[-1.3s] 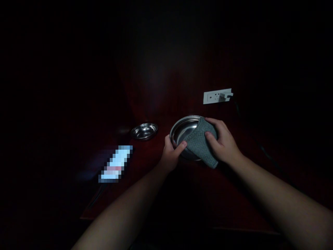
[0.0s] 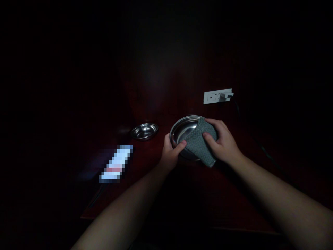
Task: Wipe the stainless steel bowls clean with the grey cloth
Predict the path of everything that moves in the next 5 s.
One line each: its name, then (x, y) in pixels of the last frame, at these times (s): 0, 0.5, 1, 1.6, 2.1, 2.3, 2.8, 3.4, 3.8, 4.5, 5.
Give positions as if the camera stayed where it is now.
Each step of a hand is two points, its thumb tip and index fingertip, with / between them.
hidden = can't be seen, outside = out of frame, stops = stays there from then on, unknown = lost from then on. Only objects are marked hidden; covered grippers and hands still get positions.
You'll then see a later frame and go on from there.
grey cloth: (201, 140) (201, 141) (203, 140) (204, 140) (203, 140) (203, 140) (203, 141) (207, 134) (209, 134) (207, 136) (207, 136)
left hand: (185, 141)/(178, 133) (183, 139)/(178, 132) (186, 142)/(179, 133) (188, 144)/(181, 136) (187, 143)/(180, 137) (187, 144)/(180, 137) (188, 146)/(181, 137) (185, 141)/(187, 137) (194, 153)/(187, 135) (191, 149)/(185, 133) (191, 150)/(185, 132)
right hand: (204, 135)/(204, 121) (203, 133)/(205, 119) (206, 129)/(208, 121) (210, 128)/(211, 127) (206, 129)/(207, 128) (203, 132)/(205, 128) (200, 136)/(204, 126) (204, 132)/(215, 117) (208, 127)/(214, 120) (205, 131)/(211, 118) (204, 133)/(208, 117)

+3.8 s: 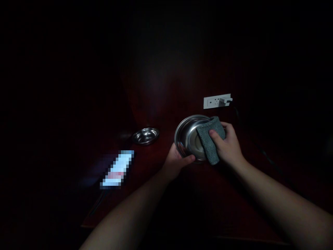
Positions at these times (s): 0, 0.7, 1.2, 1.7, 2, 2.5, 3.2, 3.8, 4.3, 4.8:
left hand: (196, 157)/(189, 139) (193, 154)/(187, 138) (193, 155)/(186, 136) (193, 154)/(186, 137) (193, 154)/(186, 137) (192, 154)/(186, 137) (197, 163)/(188, 138) (192, 156)/(185, 136) (189, 152)/(183, 135) (185, 150)/(183, 139)
right hand: (210, 131)/(215, 125) (206, 135)/(211, 123) (205, 137)/(209, 122) (204, 140)/(207, 122) (204, 141)/(207, 122) (204, 140)/(207, 123) (211, 132)/(215, 122) (207, 135)/(210, 121) (205, 138)/(207, 122) (208, 135)/(215, 120)

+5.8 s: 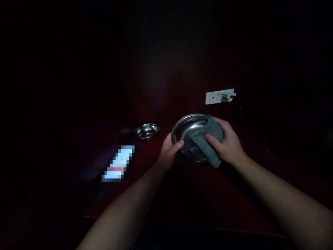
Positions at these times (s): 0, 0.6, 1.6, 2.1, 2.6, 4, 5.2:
left hand: (183, 140)/(182, 130) (178, 138)/(181, 134) (188, 146)/(187, 137) (189, 147)/(187, 136) (189, 146)/(186, 136) (186, 144)/(184, 133) (187, 148)/(183, 135)
right hand: (205, 136)/(209, 118) (207, 134)/(212, 117) (216, 127)/(219, 118) (215, 128)/(218, 118) (211, 130)/(215, 119) (207, 131)/(209, 119) (207, 132)/(211, 118)

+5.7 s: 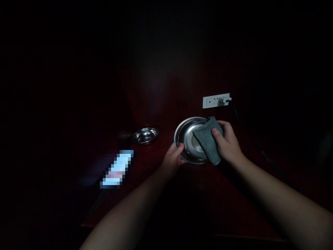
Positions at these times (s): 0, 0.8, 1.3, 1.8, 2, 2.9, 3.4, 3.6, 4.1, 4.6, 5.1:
grey cloth: (208, 139) (207, 140) (207, 140) (206, 142) (206, 142) (206, 141) (207, 140) (206, 142) (205, 144) (205, 146) (209, 139)
left hand: (184, 143)/(185, 141) (184, 146)/(183, 139) (186, 147)/(184, 138) (190, 152)/(184, 136) (190, 152)/(184, 136) (186, 154)/(183, 140) (184, 145)/(184, 138) (183, 144)/(183, 137) (183, 146)/(183, 137) (182, 146)/(183, 138) (189, 154)/(188, 140)
right hand: (212, 130)/(214, 123) (212, 130)/(211, 127) (208, 132)/(210, 126) (205, 136)/(208, 126) (205, 136)/(208, 125) (206, 136)/(210, 124) (207, 134)/(212, 124) (205, 135)/(209, 125) (202, 139)/(205, 124) (201, 142)/(202, 126) (208, 130)/(211, 125)

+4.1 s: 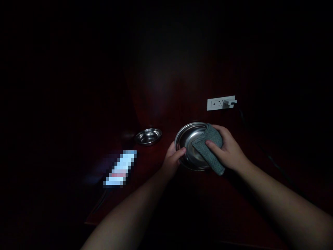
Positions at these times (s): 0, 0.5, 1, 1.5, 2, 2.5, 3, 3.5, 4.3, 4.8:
left hand: (186, 148)/(186, 139) (185, 148)/(186, 140) (192, 157)/(191, 142) (192, 155)/(187, 138) (193, 156)/(188, 138) (194, 156)/(188, 139) (195, 157)/(189, 140) (196, 159)/(189, 140) (197, 160)/(190, 142) (199, 166)/(191, 145)
right hand: (206, 142)/(209, 127) (204, 145)/(206, 129) (212, 134)/(215, 128) (205, 142)/(209, 127) (204, 144)/(208, 128) (204, 145)/(207, 128) (203, 149)/(206, 128) (202, 151)/(208, 128) (202, 155)/(204, 129) (203, 160)/(199, 133)

